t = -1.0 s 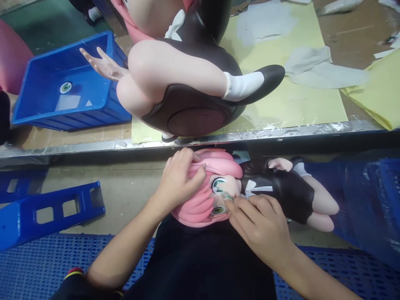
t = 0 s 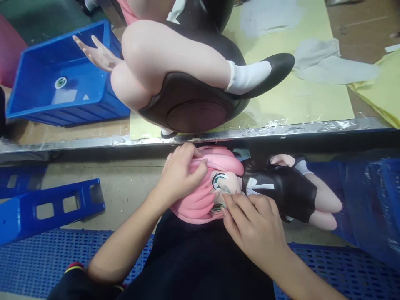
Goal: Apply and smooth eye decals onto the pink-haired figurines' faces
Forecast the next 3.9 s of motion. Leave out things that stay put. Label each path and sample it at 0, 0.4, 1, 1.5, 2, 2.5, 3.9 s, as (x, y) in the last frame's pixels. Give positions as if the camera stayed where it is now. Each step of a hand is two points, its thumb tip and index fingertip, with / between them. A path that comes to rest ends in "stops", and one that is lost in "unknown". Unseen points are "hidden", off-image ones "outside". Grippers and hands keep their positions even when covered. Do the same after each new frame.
green-patterned white cloth: (224, 191) (226, 195) (270, 212) (288, 185) (269, 191) (274, 186) (253, 181)
pink-haired figurine in black dress: (244, 187) (242, 187) (247, 191) (280, 229) stops
left hand: (204, 160)/(199, 161) (203, 160)/(200, 161) (208, 159)/(208, 161) (305, 208)/(292, 172) (281, 170)/(255, 165) (278, 190)/(271, 150) (254, 140)/(236, 152)
right hand: (224, 204)/(221, 191) (228, 206)/(220, 193) (285, 192)/(273, 184) (314, 176)/(294, 177) (316, 165)/(291, 168) (282, 189)/(304, 149) (267, 178)/(242, 169)

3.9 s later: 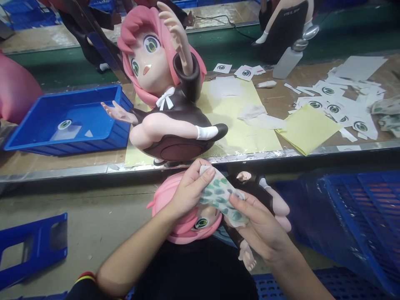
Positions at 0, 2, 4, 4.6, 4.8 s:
green-patterned white cloth: (220, 195) hidden (236, 218) (222, 206) (218, 199)
pink-haired figurine in black dress: (222, 217) hidden (215, 196) (221, 196) (219, 194)
right hand: (227, 192)/(214, 187) (287, 54)/(294, 47) (211, 216)/(208, 216) (225, 210)/(218, 207) (223, 207)/(217, 206)

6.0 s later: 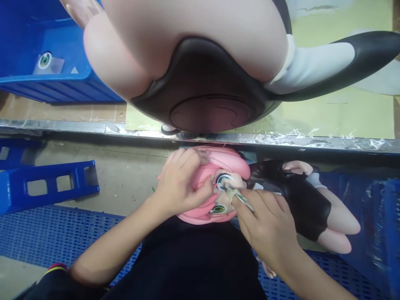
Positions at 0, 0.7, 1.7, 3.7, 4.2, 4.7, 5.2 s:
green-patterned white cloth: (238, 196) (233, 201) (227, 203) (335, 158) (369, 216) (251, 258) hidden
pink-haired figurine in black dress: (249, 188) (247, 192) (247, 191) (239, 245) (239, 245) (187, 238) (193, 253)
left hand: (209, 177)/(211, 167) (206, 189)/(208, 173) (207, 189)/(208, 174) unknown
right hand: (239, 199)/(232, 199) (237, 206)/(229, 206) (229, 210)/(222, 208) (325, 157)/(299, 158) (375, 214)/(319, 196) unknown

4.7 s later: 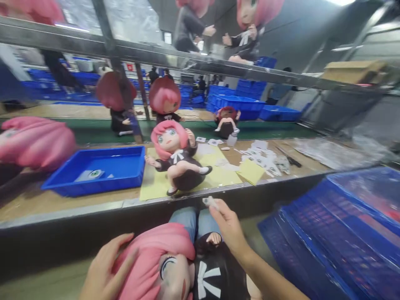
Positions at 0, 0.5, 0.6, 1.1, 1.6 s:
green-patterned white cloth: (210, 203) (210, 223) (204, 220) (196, 203) (206, 201)
pink-haired figurine in black dress: (194, 271) (201, 267) stops
left hand: (133, 252)/(131, 240) (191, 201)/(200, 204) (202, 203)/(205, 211) (190, 188)/(184, 199) (201, 190)/(200, 192)
right hand: (207, 207)/(204, 209) (206, 214)/(201, 217) (202, 219)/(201, 223) (210, 192)/(205, 195) (209, 197)/(202, 196)

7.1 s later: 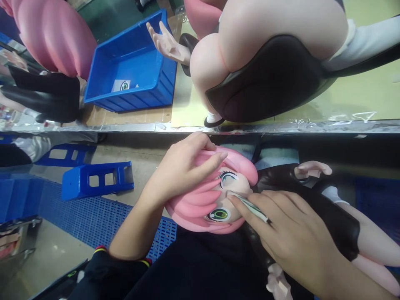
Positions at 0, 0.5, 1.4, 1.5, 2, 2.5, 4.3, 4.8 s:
green-patterned white cloth: (251, 207) (243, 207) (245, 203) (235, 199) (244, 212) (243, 223) hidden (243, 201)
pink-haired figurine in black dress: (255, 196) (253, 191) (249, 188) (249, 187) (247, 197) (248, 200) (242, 199) (248, 197)
left hand: (226, 156)/(215, 156) (222, 159)/(213, 158) (215, 163)/(209, 163) (214, 164)/(208, 164) (207, 170)/(204, 170) (208, 170)/(205, 169) (211, 168)/(207, 170) (212, 170)/(209, 169)
right hand: (259, 212)/(232, 197) (258, 213)/(231, 198) (246, 207)/(226, 191) (246, 207)/(226, 190) (249, 218)/(227, 201) (250, 227)/(226, 210) unknown

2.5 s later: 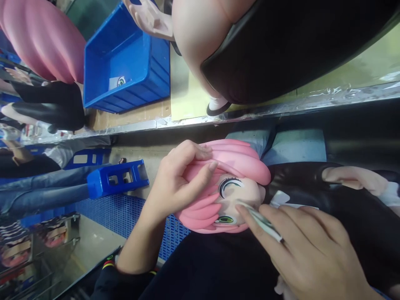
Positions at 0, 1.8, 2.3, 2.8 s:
green-patterned white cloth: (262, 222) hidden (261, 197) (271, 208)

